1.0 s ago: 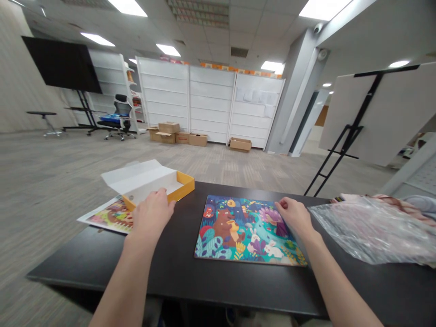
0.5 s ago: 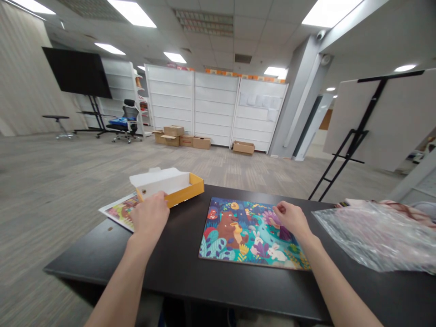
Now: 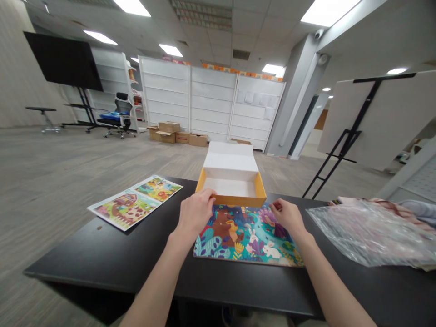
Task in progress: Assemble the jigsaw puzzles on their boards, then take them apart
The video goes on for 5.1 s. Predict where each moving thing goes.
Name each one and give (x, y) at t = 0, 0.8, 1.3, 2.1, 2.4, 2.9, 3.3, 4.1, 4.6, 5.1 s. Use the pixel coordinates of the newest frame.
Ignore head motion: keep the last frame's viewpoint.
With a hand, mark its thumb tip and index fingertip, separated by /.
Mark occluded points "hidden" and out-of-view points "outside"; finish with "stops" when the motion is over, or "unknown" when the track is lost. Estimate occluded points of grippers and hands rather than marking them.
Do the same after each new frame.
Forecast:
yellow cardboard box with white lid: (231, 184) (234, 206) stops
blue leaf-patterned puzzle pieces: (209, 247) (209, 247) (209, 247) (216, 241) (215, 242) (213, 246) (212, 249) (219, 245) (218, 207) (217, 206)
left hand: (211, 199)/(214, 197) (218, 221)/(222, 214) (212, 258)/(214, 245) (213, 247)/(216, 243) (211, 249)/(216, 239) (211, 259)/(216, 240) (206, 266)/(216, 243) (225, 257)/(229, 241) (225, 212)/(227, 203) (229, 207)/(229, 202)
right hand: (272, 205)/(273, 209) (278, 203)/(279, 200) (259, 222)/(257, 222) (225, 254)/(228, 245) (223, 255)/(225, 246) (224, 262)/(223, 242) (225, 262)/(225, 244) (229, 249)/(222, 236) (239, 224)/(236, 210) (242, 237)/(241, 236)

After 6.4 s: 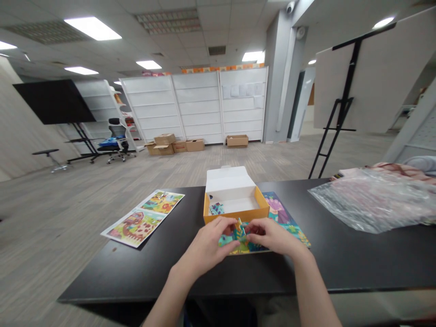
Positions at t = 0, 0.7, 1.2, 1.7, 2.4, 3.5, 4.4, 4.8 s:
yellow leaf-patterned puzzle pieces: (238, 233) (225, 209) (225, 209) (225, 209) hidden hidden hidden hidden
purple flower puzzle pieces: hidden (264, 238) (261, 236) (263, 235) (249, 220) (226, 208) hidden hidden
white rabbit puzzle pieces: hidden hidden hidden hidden (271, 236) (274, 235) (229, 202) (229, 208)
left hand: (236, 241)/(237, 224) (254, 242)/(253, 232) (257, 249)/(256, 242) (257, 247)/(259, 240) (248, 227)/(249, 216) (273, 245)/(270, 238) (232, 205)/(233, 198) (275, 232)/(275, 223)
right hand: (247, 238)/(245, 238) (259, 224)/(257, 227) (259, 225)/(258, 228) (265, 230)/(263, 235) (271, 229)/(269, 231) (279, 231)/(277, 235) (288, 229)/(285, 230) (297, 230)/(292, 232)

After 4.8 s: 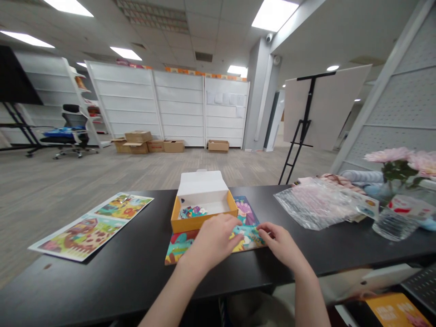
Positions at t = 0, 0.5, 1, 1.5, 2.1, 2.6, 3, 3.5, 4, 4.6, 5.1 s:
teal edge puzzle pieces: (251, 236) (253, 237) (250, 238) (249, 238) (204, 201) (203, 211) hidden hidden hidden hidden hidden
green and yellow corner puzzle pieces: (261, 240) hidden hidden hidden (258, 235) (261, 237) (260, 235) (250, 230) (200, 203) hidden hidden
purple and teal puzzle piece: hidden hidden hidden hidden hidden hidden hidden (252, 220) (260, 228) (256, 226) (239, 199)
left hand: (239, 234)/(239, 225) (250, 246)/(248, 234) (251, 248)/(246, 240) (250, 246)/(249, 235) (210, 206)/(210, 200) (248, 244)/(249, 233) (264, 255)/(261, 232) (256, 241)/(257, 228) (205, 206)/(204, 197) (201, 218)/(203, 216) (205, 217)/(208, 217)
right hand: (258, 231)/(256, 234) (260, 230)/(255, 236) (256, 230)/(253, 235) (251, 234)/(250, 233) (259, 230)/(261, 231) (258, 241)/(260, 232) (258, 238)/(261, 231) (254, 227)/(256, 226) (257, 227)/(259, 226) (256, 226)/(256, 225) (243, 205)/(242, 204)

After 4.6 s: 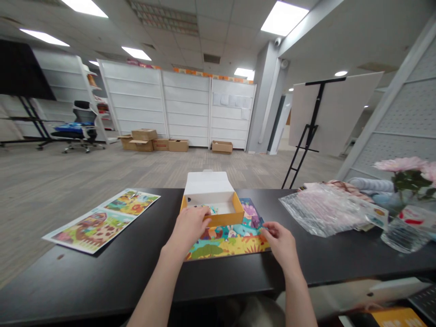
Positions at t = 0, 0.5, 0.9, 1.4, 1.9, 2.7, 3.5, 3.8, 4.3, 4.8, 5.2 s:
purple and teal puzzle piece: (262, 229) (247, 201) hidden hidden hidden hidden hidden hidden hidden hidden hidden
turquoise puzzle pieces: (251, 231) (251, 231) (251, 231) (251, 231) (245, 227) (235, 203) (233, 205) hidden hidden hidden hidden
turquoise puzzle pieces with white rabbit: (233, 233) (233, 233) (233, 233) (233, 233) (233, 233) (233, 233) (233, 233) (234, 229) (234, 228) (236, 225) (223, 206)
left hand: (208, 218)/(210, 216) (212, 217)/(215, 217) (213, 217)/(215, 217) (224, 222)/(229, 219) (238, 238)/(237, 239) (234, 238)/(234, 238) (233, 236)/(231, 236) (232, 235)/(228, 236) (232, 237)/(229, 234) (237, 237)/(236, 226) (221, 213)/(220, 208)
right hand: (263, 229)/(262, 228) (251, 207)/(250, 206) (249, 209)/(249, 208) (252, 231)/(254, 227) (251, 226)/(253, 224) (241, 205)/(245, 197) (241, 227)/(240, 228) (241, 228)/(240, 230) (237, 230)/(240, 229) (238, 229)/(243, 227) (238, 210)/(240, 211)

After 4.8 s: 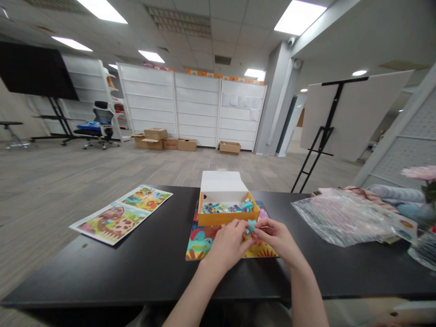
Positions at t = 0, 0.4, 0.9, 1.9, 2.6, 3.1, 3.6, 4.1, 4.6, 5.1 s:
turquoise puzzle pieces with white rabbit: (250, 227) (238, 207) (228, 207) hidden hidden hidden hidden hidden hidden hidden
dark teal puzzle pieces: hidden (233, 233) (233, 233) (236, 233) (235, 232) (235, 231) (239, 204) (235, 208) hidden hidden
left hand: (250, 239)/(249, 228) (234, 214)/(234, 209) (218, 213)/(216, 212) (229, 240)/(228, 235) (233, 239)/(228, 233) (233, 238)/(230, 231) (230, 239)/(230, 234) (220, 244)/(219, 238) stops
right hand: (253, 231)/(256, 229) (253, 212)/(254, 213) (248, 208)/(243, 202) (246, 232)/(243, 236) (242, 231)/(241, 235) (238, 233)/(238, 232) (240, 211)/(239, 208) (239, 225)/(237, 224) (232, 236)/(230, 236) (228, 237)/(230, 233)

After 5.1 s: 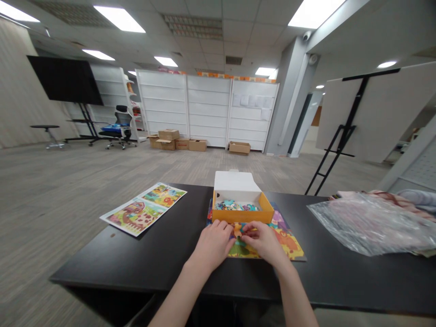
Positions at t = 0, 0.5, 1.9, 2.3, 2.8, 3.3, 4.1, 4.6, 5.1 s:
orange fox puzzle pieces: (238, 230) (238, 229) (243, 198) (237, 206) hidden hidden hidden hidden hidden
left hand: (234, 239)/(232, 233) (236, 237)/(234, 229) (211, 230)/(211, 231) (208, 226)/(205, 226) (214, 220)/(208, 221) (216, 218)/(209, 220) (215, 230)/(220, 229) (216, 231)/(223, 228) (231, 240)/(228, 229)
right hand: (242, 236)/(243, 233) (241, 236)/(242, 234) (245, 202)/(247, 198) (236, 231)/(235, 232) (229, 237)/(233, 234) stops

